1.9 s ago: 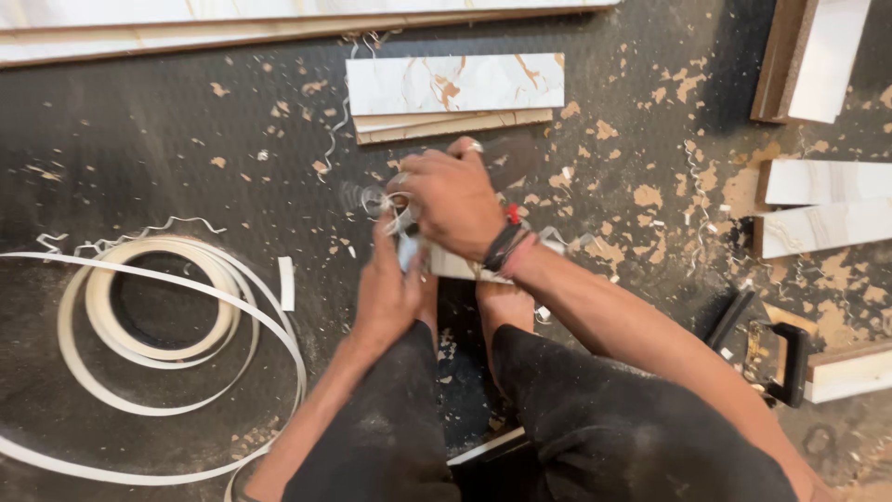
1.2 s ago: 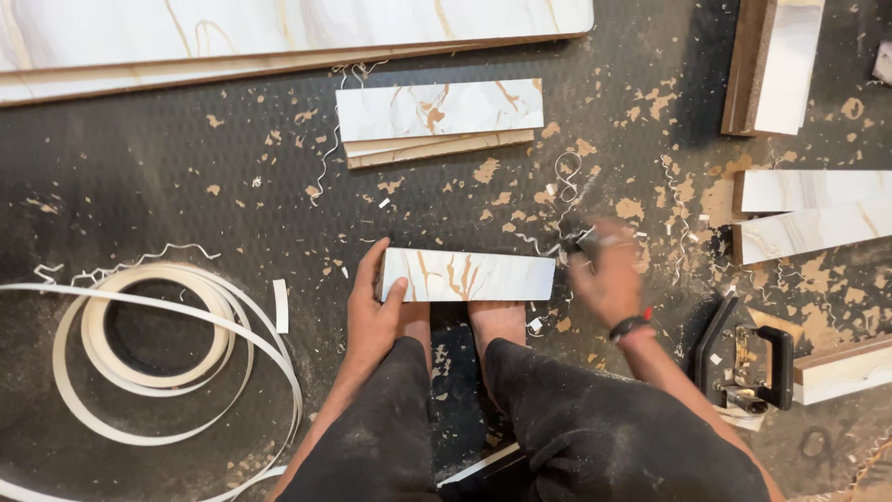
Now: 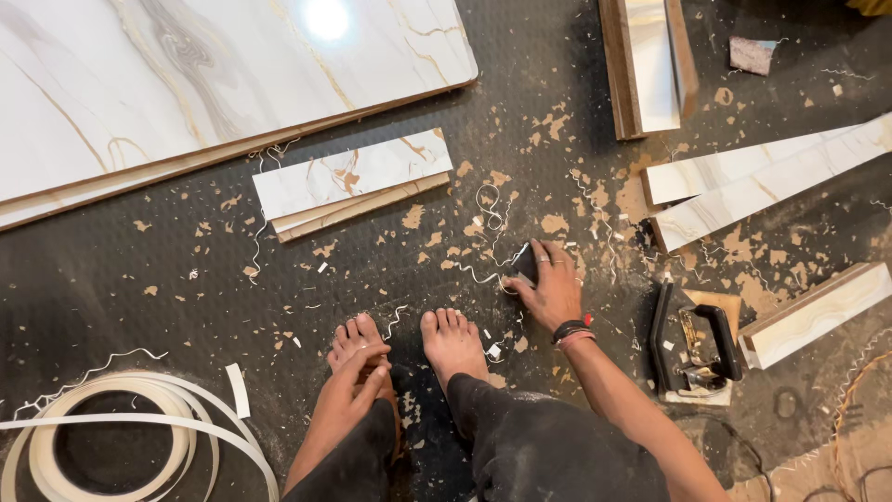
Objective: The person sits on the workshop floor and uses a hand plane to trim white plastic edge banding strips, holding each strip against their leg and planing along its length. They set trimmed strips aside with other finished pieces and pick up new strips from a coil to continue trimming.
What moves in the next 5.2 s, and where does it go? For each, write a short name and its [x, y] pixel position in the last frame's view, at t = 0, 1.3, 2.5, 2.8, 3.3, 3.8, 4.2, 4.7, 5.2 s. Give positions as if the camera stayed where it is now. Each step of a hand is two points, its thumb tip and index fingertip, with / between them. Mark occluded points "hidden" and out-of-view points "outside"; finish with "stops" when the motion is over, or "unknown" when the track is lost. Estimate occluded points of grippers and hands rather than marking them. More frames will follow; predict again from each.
marble-pattern board with brown blotch: [353, 173] [353, 173] [353, 173] [353, 173] [354, 194] [392, 293] [398, 289] [407, 289] [414, 281]
coil of white edge banding: [111, 443] [111, 443] [89, 453] [74, 459] [82, 451] [79, 459] [80, 458] [96, 453] [94, 449]
flat metal plane blade: [530, 268] [550, 310] stops
left hand: [384, 367]/[387, 348] [398, 316]/[391, 316] [238, 463]/[257, 432] [260, 396]/[257, 369] [370, 378]/[367, 379] [380, 359]/[369, 341] [398, 323]/[388, 305] [333, 337]/[326, 318] [414, 310]/[410, 276]
right hand: [505, 276]/[536, 235] [463, 292]/[459, 276] [463, 323]/[462, 314] [433, 273]/[429, 252] [416, 221]/[387, 177] [458, 271]/[445, 261] [423, 316]/[412, 280] [480, 264]/[474, 249] [478, 262]/[472, 248]

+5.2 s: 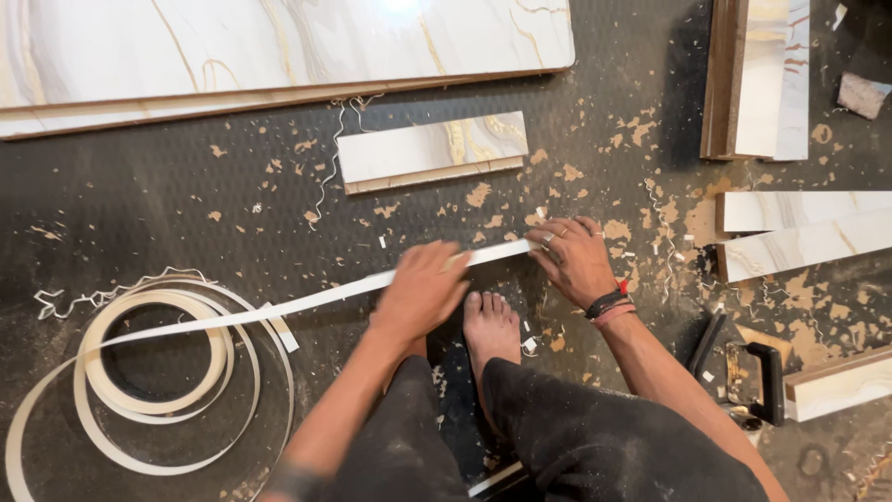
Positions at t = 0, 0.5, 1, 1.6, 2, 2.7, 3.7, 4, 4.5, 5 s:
marble-pattern board with brown blotch: [467, 258] [465, 263] [466, 264] [464, 264] [460, 267] [462, 265] [458, 267] [463, 265] [448, 270] [437, 271]
black clothes iron: [736, 372] [736, 372] [737, 376] [599, 275] [542, 248] [439, 264] [445, 275] [425, 280] [548, 245] [521, 252]
left hand: [464, 286]/[467, 252] [479, 281]/[497, 257] [482, 273]/[496, 256] [482, 277]/[500, 257] [478, 267]/[494, 256] [374, 300]/[383, 282] [382, 300]/[382, 286] [372, 301]/[373, 289] [387, 306]/[390, 292] [364, 303]/[370, 286]
right hand: [533, 252]/[529, 237] [605, 263]/[624, 230] [778, 339]/[752, 362] [624, 257]/[621, 248] [556, 217]/[572, 208] [442, 251]/[451, 229] [456, 259]/[469, 236] [427, 271]/[441, 239] [562, 218]/[578, 206] [540, 222]/[558, 207]

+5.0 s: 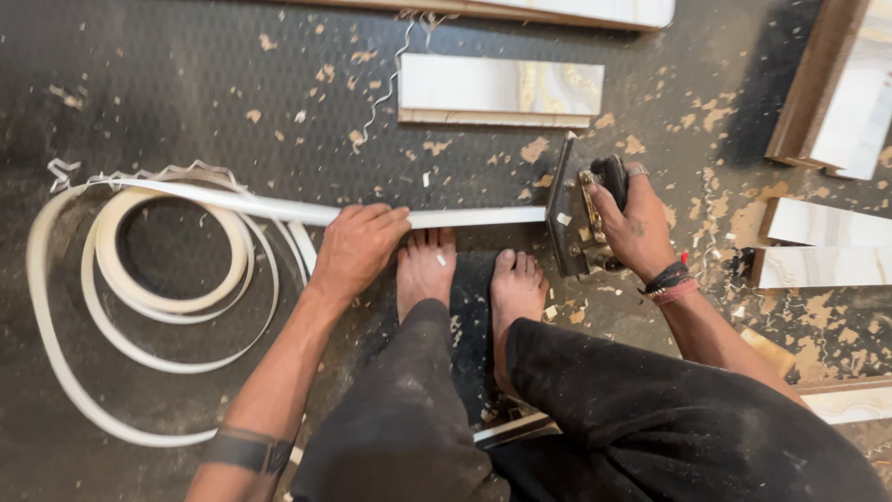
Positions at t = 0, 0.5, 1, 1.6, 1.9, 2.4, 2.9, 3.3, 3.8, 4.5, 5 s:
marble-pattern board with brown blotch: [481, 216] [508, 215] [510, 216] [510, 217] [510, 217] [510, 217] [497, 214] [514, 214] [500, 218] [519, 209] [508, 212]
black clothes iron: [584, 209] [469, 207] [432, 212] [427, 215] [427, 215] [429, 214] [527, 208] [663, 234] [762, 393] [762, 381] [762, 381]
left hand: [398, 236]/[407, 219] [402, 229]/[401, 220] [394, 217]/[389, 211] [389, 213]/[384, 203] [377, 234]/[377, 219] [358, 260]/[352, 235] [414, 228]/[412, 210] [410, 229]/[413, 212] [402, 231]/[406, 212] [411, 227]/[416, 208] [425, 233]/[423, 202]
right hand: [594, 186]/[613, 175] [468, 193]/[488, 177] [430, 202]/[451, 181] [429, 202]/[450, 184] [427, 202]/[448, 184] [423, 199]/[444, 174] [528, 191]/[547, 175] [669, 213]/[669, 227] [769, 371]/[769, 367] [439, 173]/[460, 170] [571, 127]/[562, 160]

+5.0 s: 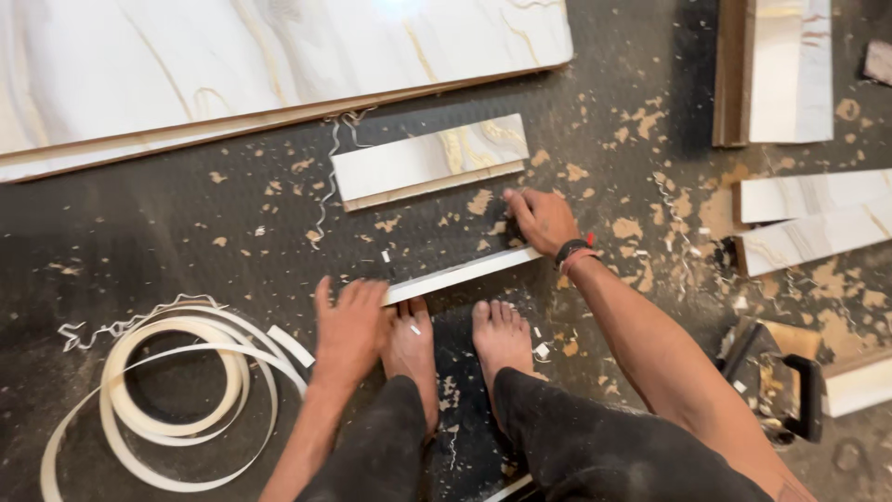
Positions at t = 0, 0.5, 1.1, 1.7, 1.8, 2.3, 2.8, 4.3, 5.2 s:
left hand: [394, 311]/[385, 283] [462, 293]/[452, 250] [410, 310]/[404, 279] [411, 301]/[408, 271] [412, 300]/[408, 269] [412, 297]/[409, 264] [413, 299]/[408, 265] [407, 296]/[409, 269] [430, 275]/[382, 221]
right hand: [501, 182]/[506, 209] [509, 191]/[517, 193] [394, 282]/[391, 243] [570, 170]/[552, 163] [567, 197]/[554, 201] [548, 256]/[564, 238] [578, 224]/[557, 234] [551, 259]/[554, 226] [483, 284]/[468, 255]

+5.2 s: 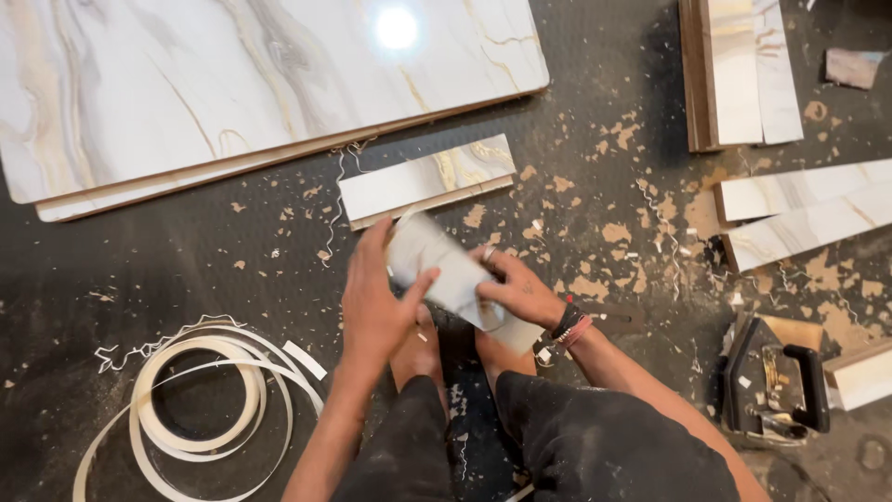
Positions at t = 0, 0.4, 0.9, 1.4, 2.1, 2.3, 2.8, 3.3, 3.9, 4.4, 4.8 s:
marble-pattern board with brown blotch: [460, 282] [462, 311] [460, 316] [454, 318] [456, 319] [456, 320] [456, 312] [474, 309] [484, 315] [474, 302] [477, 304]
flat metal plane blade: [596, 318] [595, 323] [592, 328] [564, 322] [563, 319] [558, 318] [551, 318] [480, 249] [459, 210] [466, 254] [583, 290]
left hand: [429, 276]/[384, 229] [409, 304]/[380, 274] [397, 303]/[377, 281] [388, 310]/[370, 290] [392, 312]/[373, 292] [393, 314]/[373, 294] [398, 302]/[379, 279] [430, 301]/[406, 256] [438, 310]/[416, 287] [438, 299]/[399, 263] [437, 303]/[417, 265]
right hand: [481, 287]/[466, 263] [566, 285]/[573, 280] [589, 336]/[604, 310] [572, 314]/[565, 301] [571, 314]/[567, 296] [566, 309]/[561, 294] [557, 310]/[547, 304] [454, 259]/[428, 256] [433, 260]/[422, 261] [493, 254]/[462, 228] [579, 286]/[606, 259]

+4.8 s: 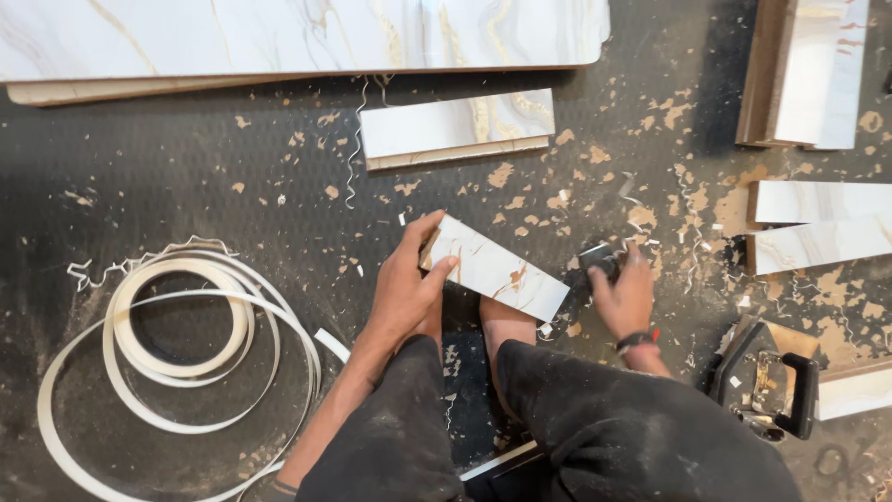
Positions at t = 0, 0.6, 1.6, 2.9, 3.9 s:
marble-pattern board with brown blotch: [495, 268] [586, 206] hidden [835, 41] [835, 41]
marble-pattern board with gold and grey veins: [457, 123] [457, 123] [457, 123] [457, 123] [461, 256]
coil of white edge banding: [180, 319] [180, 319] [180, 319] [141, 327] [166, 324]
flat metal plane blade: [604, 269] [632, 303] hidden hidden hidden
left hand: [451, 260]/[436, 216] [452, 272]/[443, 222] [435, 314]/[433, 294] [385, 321]/[390, 294] [430, 317]/[425, 297]
right hand: [592, 264]/[625, 242] [588, 298]/[632, 252] [534, 285]/[535, 283] [495, 182]/[489, 145] [509, 247]/[503, 227]

